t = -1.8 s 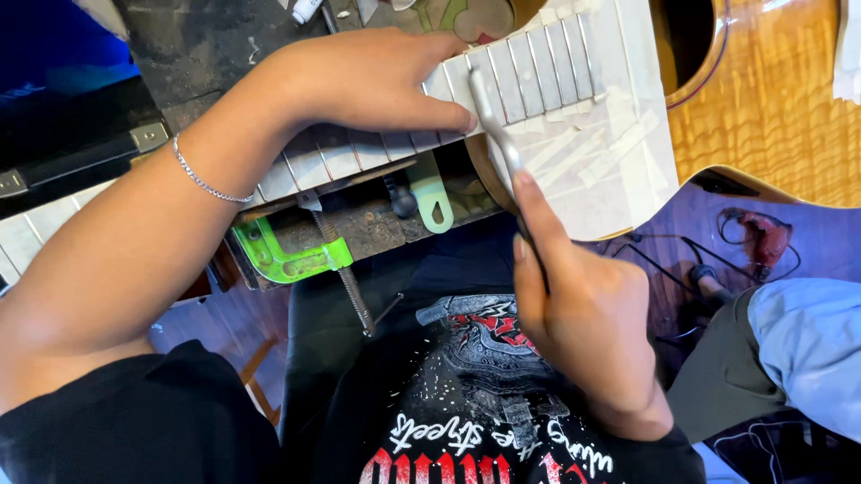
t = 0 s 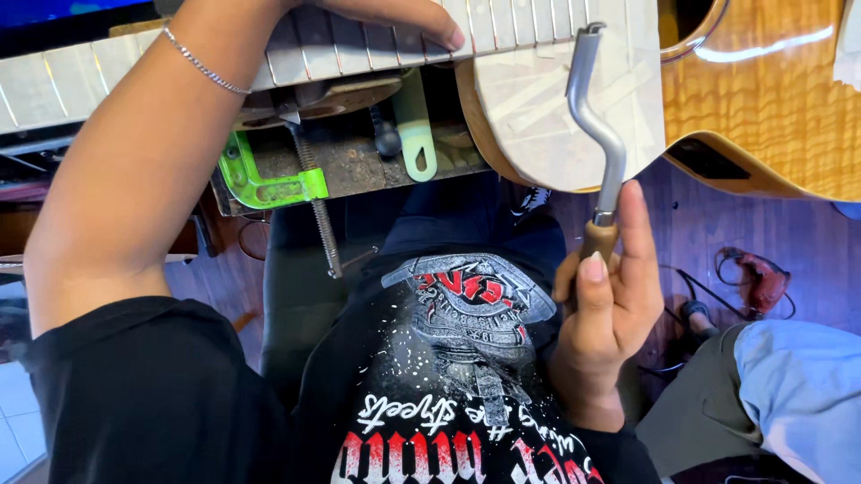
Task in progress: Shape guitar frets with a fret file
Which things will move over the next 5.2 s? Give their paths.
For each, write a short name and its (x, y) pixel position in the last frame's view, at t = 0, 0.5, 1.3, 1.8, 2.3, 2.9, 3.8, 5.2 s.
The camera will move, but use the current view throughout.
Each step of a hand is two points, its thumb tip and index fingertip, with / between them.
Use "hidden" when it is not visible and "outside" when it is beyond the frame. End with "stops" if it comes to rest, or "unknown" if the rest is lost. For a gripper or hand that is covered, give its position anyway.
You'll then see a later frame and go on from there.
metal fret file with wooden handle: (612, 155) (591, 170) (505, 72) (485, 47) (477, 45) (477, 58) (546, 74) (441, 205)
right hand: (591, 257)/(635, 193) (575, 259)/(620, 203) (512, 157)/(516, 82) (486, 153)/(494, 68) (480, 157)/(485, 78) (480, 167)/(481, 89) (570, 149)/(570, 82) (476, 241)/(435, 218)

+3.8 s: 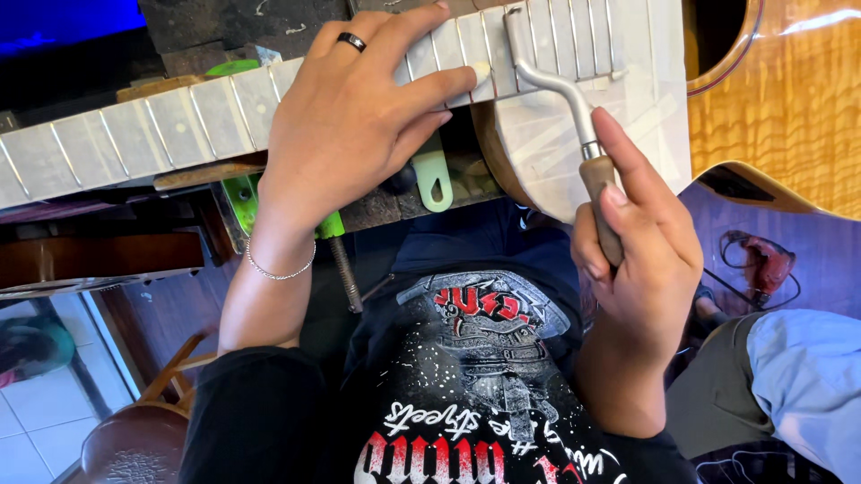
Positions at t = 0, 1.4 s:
metal fret file with wooden handle: (581, 114) (474, 249)
left hand: (448, 102)/(464, 78) (462, 242)/(427, 157)
right hand: (609, 193)/(605, 119) (507, 277)/(460, 249)

